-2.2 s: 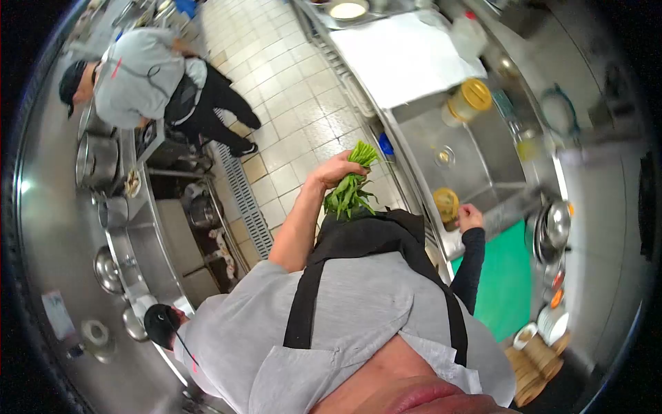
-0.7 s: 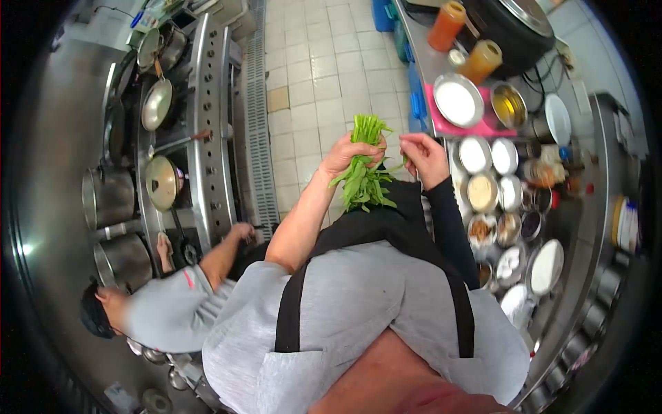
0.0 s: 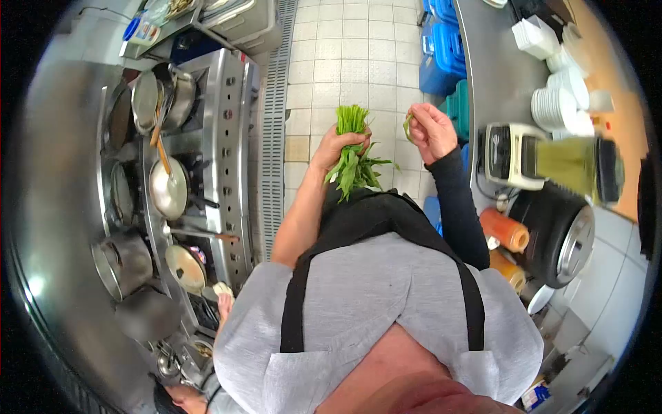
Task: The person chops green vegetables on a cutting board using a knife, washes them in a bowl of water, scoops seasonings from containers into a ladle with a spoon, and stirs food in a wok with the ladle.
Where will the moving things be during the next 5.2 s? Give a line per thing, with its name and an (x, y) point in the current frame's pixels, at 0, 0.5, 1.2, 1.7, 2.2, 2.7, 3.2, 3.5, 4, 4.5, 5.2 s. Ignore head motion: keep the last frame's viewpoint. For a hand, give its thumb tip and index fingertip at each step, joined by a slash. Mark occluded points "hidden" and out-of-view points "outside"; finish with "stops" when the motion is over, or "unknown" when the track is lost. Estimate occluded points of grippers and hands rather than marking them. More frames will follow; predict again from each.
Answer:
bunch of leafy green vegetables: (353, 152) outside outside outside hidden hidden hidden hidden hidden hidden hidden
small green leaf scrap: (408, 126) outside hidden hidden hidden hidden hidden hidden hidden hidden hidden
left hand: (364, 138)/(368, 132) outside outside outside unknown
right hand: (417, 107)/(413, 113) outside outside outside outside outside unknown

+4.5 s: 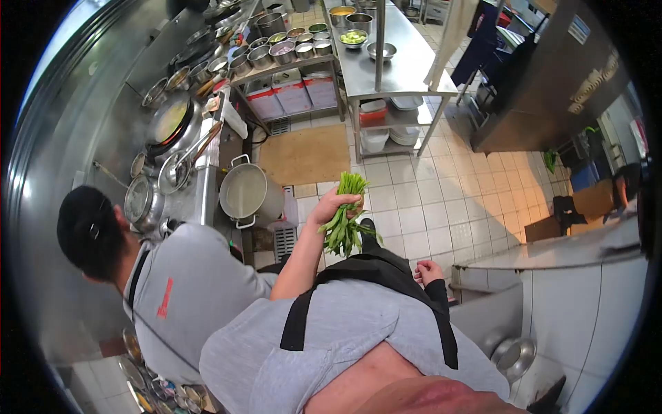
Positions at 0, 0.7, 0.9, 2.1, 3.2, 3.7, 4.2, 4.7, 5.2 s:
bunch of leafy green vegetables: (345, 213) (270, 121) (253, 106) (164, 107) (137, 131) (122, 172) (117, 179) stops
small steel bowl: (381, 51) (381, 51) (379, 50) (195, 118) (139, 141) (119, 168) (117, 173) stops
left hand: (359, 196)/(359, 197) (269, 109)/(272, 109) (252, 96)/(253, 97) (155, 107)/(155, 110) (124, 135)/(120, 142) (96, 166)/(95, 169) (118, 176)/(117, 184) stops
right hand: (419, 265)/(417, 264) (358, 53)/(356, 58) (368, 51)/(366, 56) (191, 118)/(192, 117) (144, 138)/(145, 140) (125, 163)/(127, 165) (121, 172)/(123, 175) stops

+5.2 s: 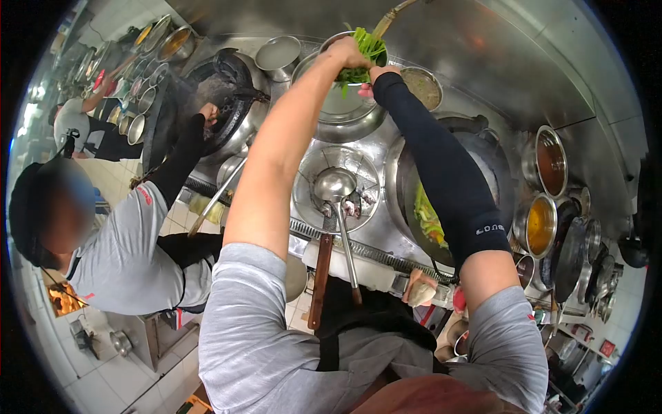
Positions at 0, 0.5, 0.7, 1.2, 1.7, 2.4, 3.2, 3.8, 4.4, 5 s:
bunch of leafy green vegetables: (363, 56) (366, 59) (367, 60) (365, 65) (367, 66) (364, 67) (367, 73) (366, 70) (370, 153) (369, 237)
small steel bowl: (364, 58) (367, 62) (368, 63) (364, 68) (357, 68) (352, 70) (362, 77) (364, 75) (369, 157) (369, 241)
left hand: (367, 66)/(351, 56) (358, 61)/(356, 49) (358, 59)/(348, 44) (359, 64)/(359, 60) (356, 69)/(354, 59) (350, 70)/(352, 59) (364, 47)/(364, 46) (371, 22)/(363, 18) unknown
right hand: (372, 72)/(371, 71) (380, 75)/(374, 74) (381, 74)/(375, 75) (371, 79)/(368, 77) (364, 80)/(363, 77) (355, 83)/(355, 79) (359, 91)/(359, 86) (362, 93)/(363, 90) unknown

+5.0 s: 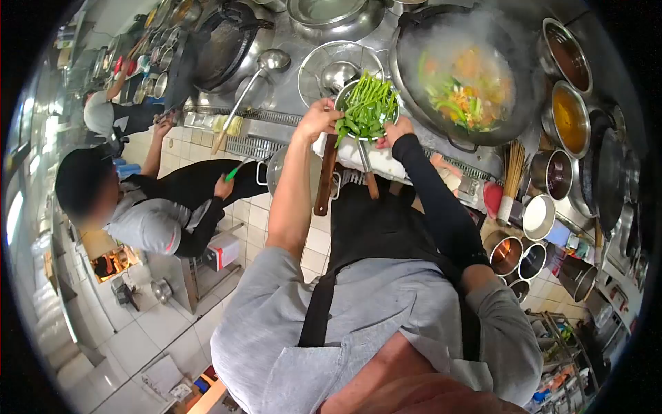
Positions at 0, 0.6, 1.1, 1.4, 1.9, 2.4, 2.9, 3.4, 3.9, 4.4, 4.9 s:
bunch of leafy green vegetables: (367, 106) (310, 101) (333, 94) (344, 91) (347, 93) (352, 95) stops
small steel bowl: (367, 109) (309, 104) (333, 97) (344, 94) stops
long steel ladle: (363, 155) (360, 116) (396, 105) (398, 119) (398, 118) (392, 119) (404, 116) stops
left hand: (340, 112)/(335, 108) (293, 122)/(286, 121) (318, 110)/(311, 108) (329, 107)/(326, 102) (328, 108)/(319, 107) (354, 99)/(344, 91) (353, 97)/(338, 94) (345, 95)/(347, 88) (350, 96)/(345, 89) (345, 94)/(335, 87) (348, 95)/(340, 93)
right hand: (385, 119)/(381, 118) (363, 171)/(372, 174) (396, 187)/(400, 187) (397, 198)/(402, 200) (397, 194)/(401, 197) (398, 203)/(402, 202) (403, 203)/(408, 205) stops

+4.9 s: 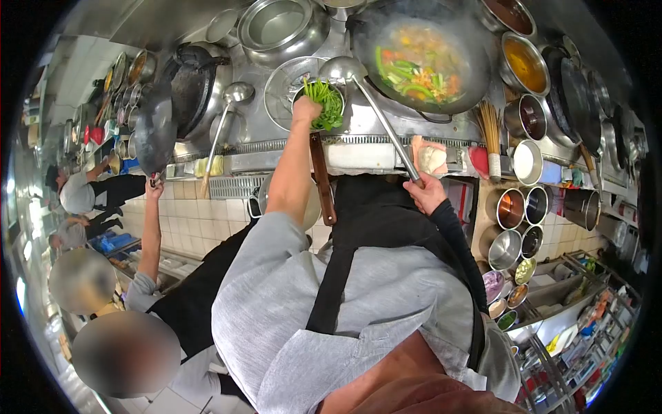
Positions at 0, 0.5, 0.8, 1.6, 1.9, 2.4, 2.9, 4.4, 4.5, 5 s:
left hand: (319, 106)/(310, 106) (325, 100)/(302, 93) (321, 99)/(309, 94) (319, 109)/(315, 101) (316, 102)/(309, 93) (340, 102)/(336, 77) (316, 93)/(319, 88) (317, 117)/(307, 101) (317, 116)/(306, 101) (329, 111)/(317, 97)

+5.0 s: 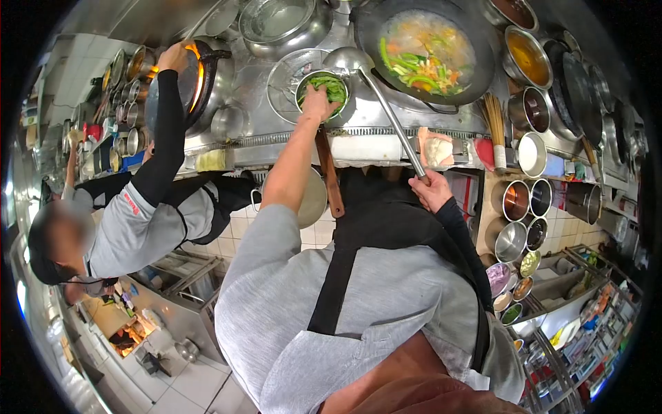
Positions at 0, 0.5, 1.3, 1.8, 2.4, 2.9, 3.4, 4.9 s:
long steel ladle: (384, 106) (384, 105) (409, 101) (467, 112) (483, 84) (480, 100) (490, 80) (472, 115)
left hand: (334, 102)/(322, 88) (330, 107)/(312, 92) (319, 98)/(312, 90) (369, 144)/(365, 142) (372, 145)/(367, 144) stops
right hand: (411, 182)/(417, 184) (413, 183)/(419, 185) (438, 190)/(440, 188) (489, 173)/(491, 169) (487, 127)/(485, 133) (493, 157)/(490, 160) (491, 139)/(494, 140) (482, 184)/(484, 186)

